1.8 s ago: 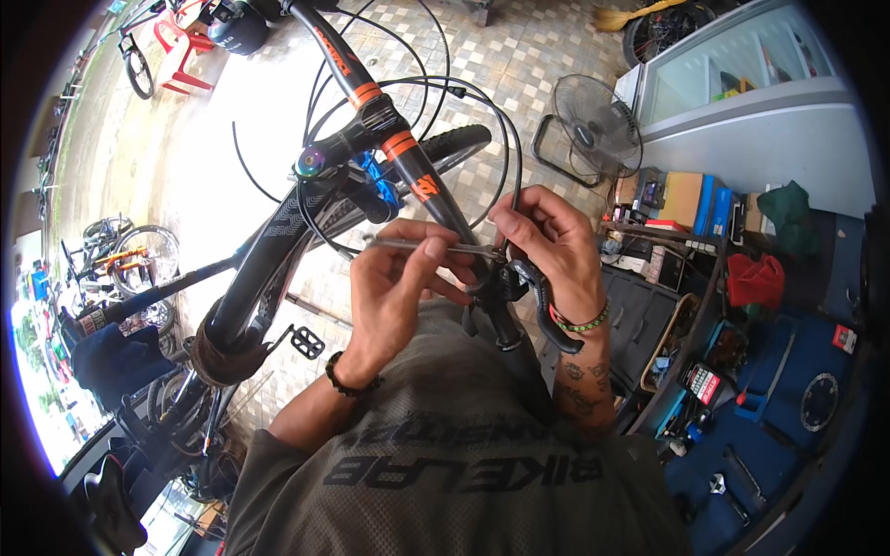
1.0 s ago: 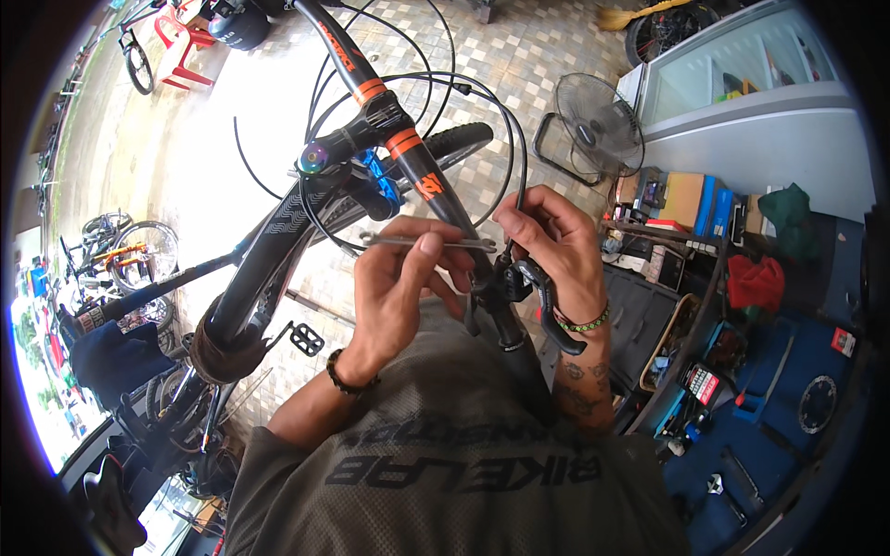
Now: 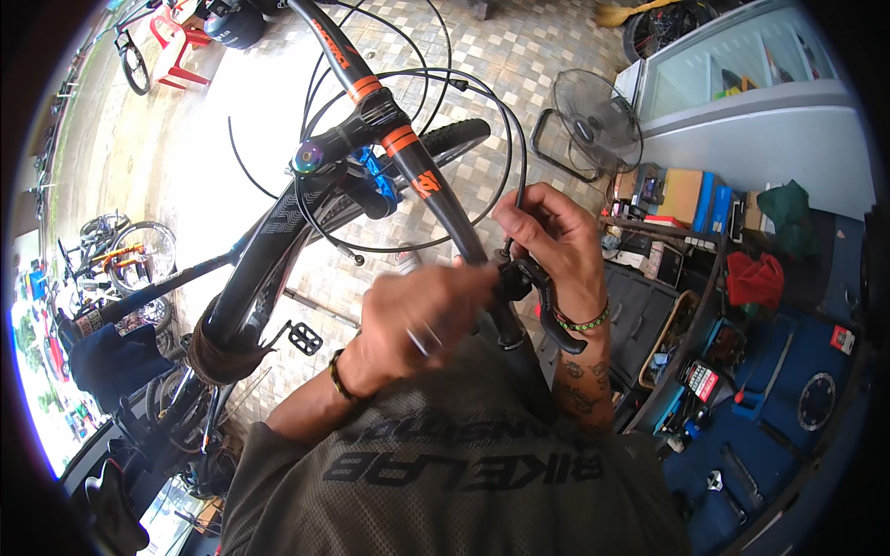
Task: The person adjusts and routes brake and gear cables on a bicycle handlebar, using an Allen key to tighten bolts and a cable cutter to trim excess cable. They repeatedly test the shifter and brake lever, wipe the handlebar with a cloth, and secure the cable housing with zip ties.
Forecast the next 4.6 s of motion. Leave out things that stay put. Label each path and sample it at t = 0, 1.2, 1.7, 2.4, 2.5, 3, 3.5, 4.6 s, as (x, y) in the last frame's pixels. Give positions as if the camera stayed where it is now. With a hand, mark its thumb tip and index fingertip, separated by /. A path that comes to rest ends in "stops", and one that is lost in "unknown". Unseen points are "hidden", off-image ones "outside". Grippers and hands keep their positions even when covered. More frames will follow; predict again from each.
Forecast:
small silver wrench: (424, 341) (413, 260) (406, 286) (428, 233) (443, 339) (480, 216) (470, 209) (477, 198)
black brake hose: (439, 71) (440, 69) (440, 66) (435, 67) (430, 67) (425, 67) (432, 68) (421, 67)
left hand: (471, 296)/(477, 281) (448, 253)/(464, 243) (455, 266)/(465, 250) (456, 220)/(471, 235) (494, 304)/(493, 271) (500, 245)/(500, 234) (502, 249)/(497, 240) (500, 256)/(492, 246)
right hand: (500, 212)/(501, 214) (500, 207)/(499, 214) (502, 206)/(501, 211) (501, 205)/(500, 209) (501, 207)/(499, 209) (525, 184)/(510, 189) (515, 183)/(505, 187) (515, 179)/(503, 185)

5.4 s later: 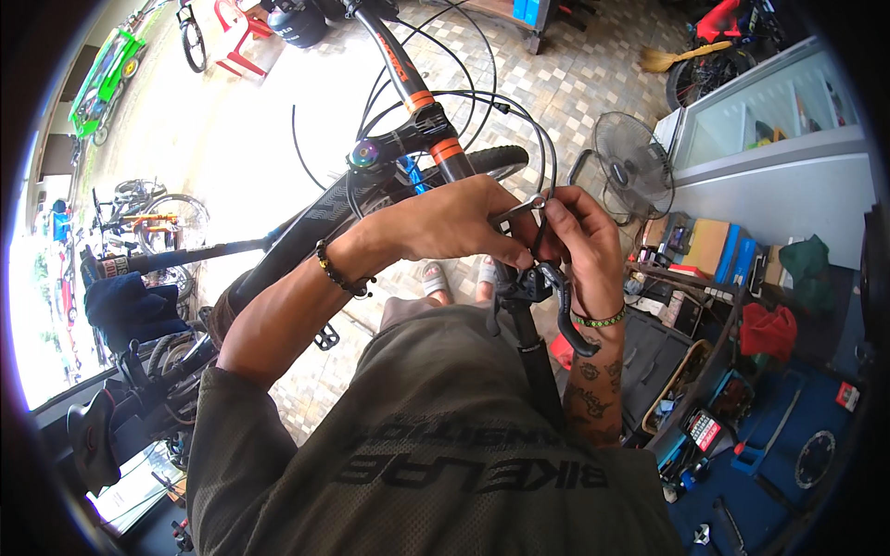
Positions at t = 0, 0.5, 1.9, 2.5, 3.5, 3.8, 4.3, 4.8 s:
small silver wrench: (517, 211) (517, 207) (512, 213) (512, 203) (520, 140) (326, 130) (369, 243) (368, 269)
black brake hose: (476, 93) (475, 93) (475, 97) (474, 91) (457, 94) (448, 95) (383, 129) (347, 189)
left hand: (526, 265)/(521, 257) (526, 264)/(518, 253) (530, 266)/(523, 258) (538, 254)/(525, 249) (544, 167)/(545, 197) (386, 157)/(405, 166) (383, 227)/(406, 218) (394, 280)/(400, 269)
right hand: (550, 201)/(538, 203) (546, 202)/(537, 204) (549, 204)/(538, 205) (550, 195)/(537, 197) (530, 206)/(552, 161) (564, 186)/(579, 187) (579, 176)/(565, 193) (577, 155)/(564, 186)

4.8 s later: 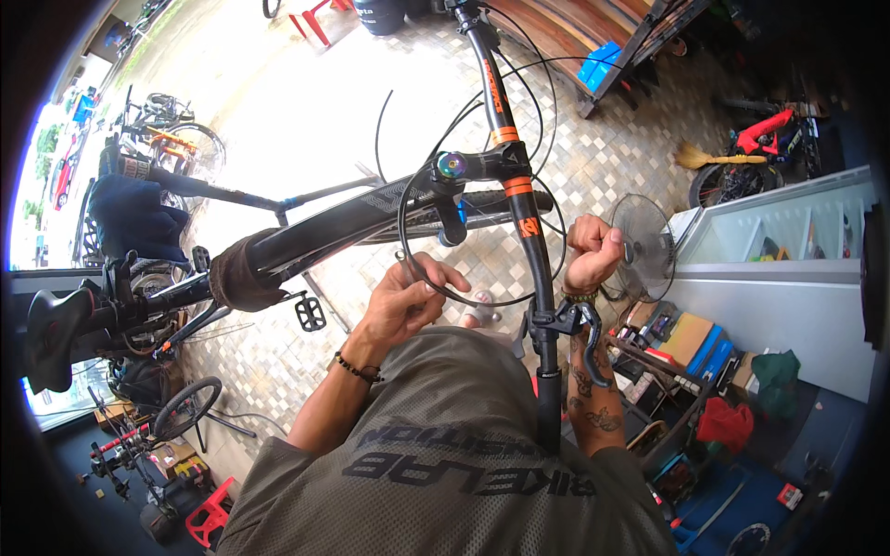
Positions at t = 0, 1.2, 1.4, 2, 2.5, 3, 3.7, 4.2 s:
small silver wrench: (407, 268) (421, 249) (419, 243) (333, 249) (362, 224) (438, 255) (512, 287) (491, 283)
black brake hose: (410, 188) (410, 211) (411, 213) (416, 338) (436, 329) (559, 271) (569, 278) (586, 269)
left hand: (429, 286)/(437, 278) (433, 250)/(438, 234) (428, 245)/(427, 221) (359, 241)/(367, 221) (374, 213)/(393, 195) (534, 253)/(533, 255) (515, 313)/(532, 275) (522, 293)/(512, 281)
right hand: (616, 229)/(594, 252) (616, 228)/(594, 256) (617, 235)/(596, 263) (623, 242)/(599, 265) (653, 274)/(624, 295) (647, 316)/(620, 332) (660, 338)/(633, 352) (656, 337)/(630, 354)

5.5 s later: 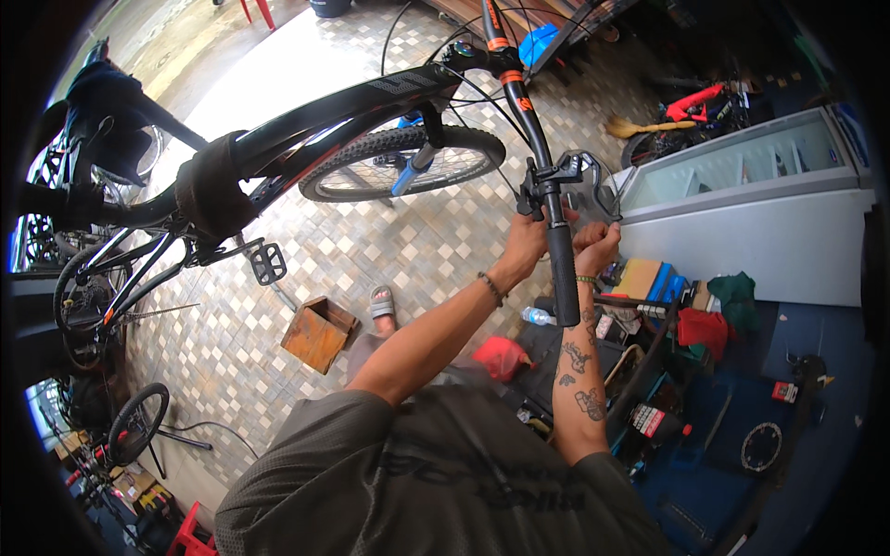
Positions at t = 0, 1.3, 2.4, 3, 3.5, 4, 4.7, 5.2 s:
small silver wrench: hidden (487, 148) (390, 108) (442, 128) (350, 35) hidden hidden hidden
black brake hose: (489, 100) (569, 218) (578, 183) (580, 210) (565, 222) (563, 223) (550, 321) (530, 331)
left hand: (554, 205)/(563, 206) (506, 140)/(509, 146) (400, 79)/(404, 78) (467, 124)/(468, 130) (376, 35)/(392, 33) (382, 5)/(380, 9) (421, 221)/(430, 220) (497, 210)/(498, 210)
right hand: (616, 222)/(596, 245) (696, 301)/(675, 315) (750, 343)/(731, 351) (740, 355)/(719, 362) (701, 315)/(679, 324) (707, 333)/(688, 343) (728, 458)/(711, 464) (696, 499)/(677, 504)

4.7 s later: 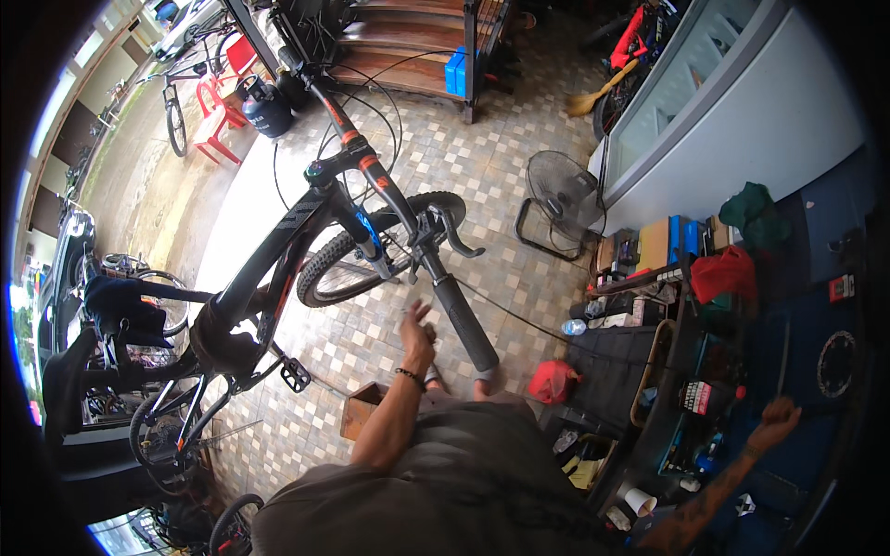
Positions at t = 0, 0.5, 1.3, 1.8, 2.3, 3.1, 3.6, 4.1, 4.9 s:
small silver wrench: hidden hidden hidden hidden hidden outside outside (552, 546) outside
black brake hose: (556, 338) (539, 356) (537, 483) (416, 538) outside outside outside outside outside
left hand: (394, 300)/(403, 294) (457, 259)/(463, 257) (481, 346)/(468, 330) (455, 405)/(448, 380) (489, 463)/(485, 465) outside outside outside/(545, 555) outside
right hand: (798, 403)/(780, 418) (771, 464)/(751, 477) unknown

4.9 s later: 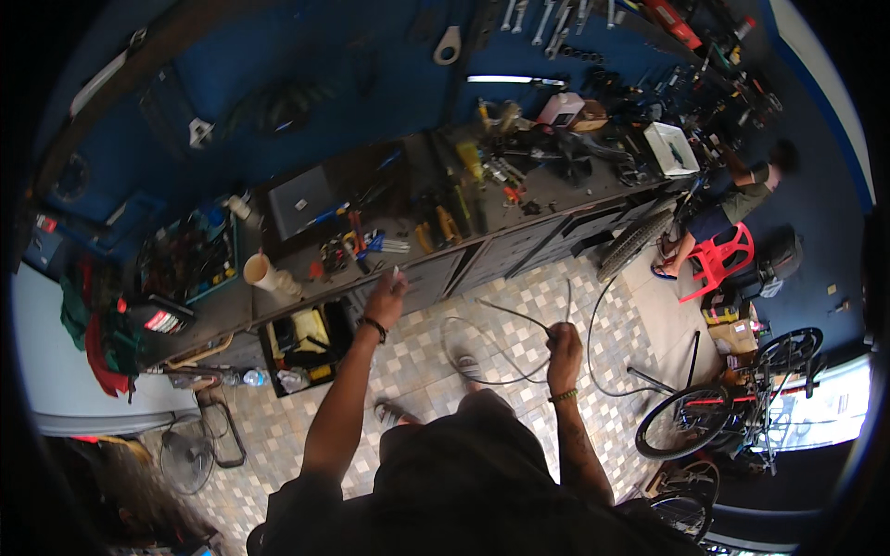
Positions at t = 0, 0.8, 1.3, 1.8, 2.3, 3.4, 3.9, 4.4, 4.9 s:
small silver wrench: (396, 275) (473, 94) outside hidden hidden hidden hidden hidden hidden
black brake hose: (487, 382) (618, 287) (642, 237) (663, 208) (686, 223) (562, 272) (497, 288) (498, 302) (508, 296)
black hose cutter tool: hidden (594, 77) (594, 77) (594, 77) (590, 77) (486, 242) (435, 263) (410, 247) (414, 250)
left hand: (402, 278)/(400, 273) outside outside (617, 105)/(611, 96) (596, 86)/(583, 81) (500, 247)/(486, 244) (444, 261)/(435, 266) (415, 235)/(416, 266) (424, 245)/(412, 260)
right hand: (567, 324)/(550, 332) (668, 263)/(656, 271) (661, 208)/(650, 218) (677, 183)/(669, 189) (690, 199)/(682, 204) (501, 226)/(493, 227) (459, 245)/(459, 246) (435, 239)/(440, 247) (442, 243)/(448, 253)

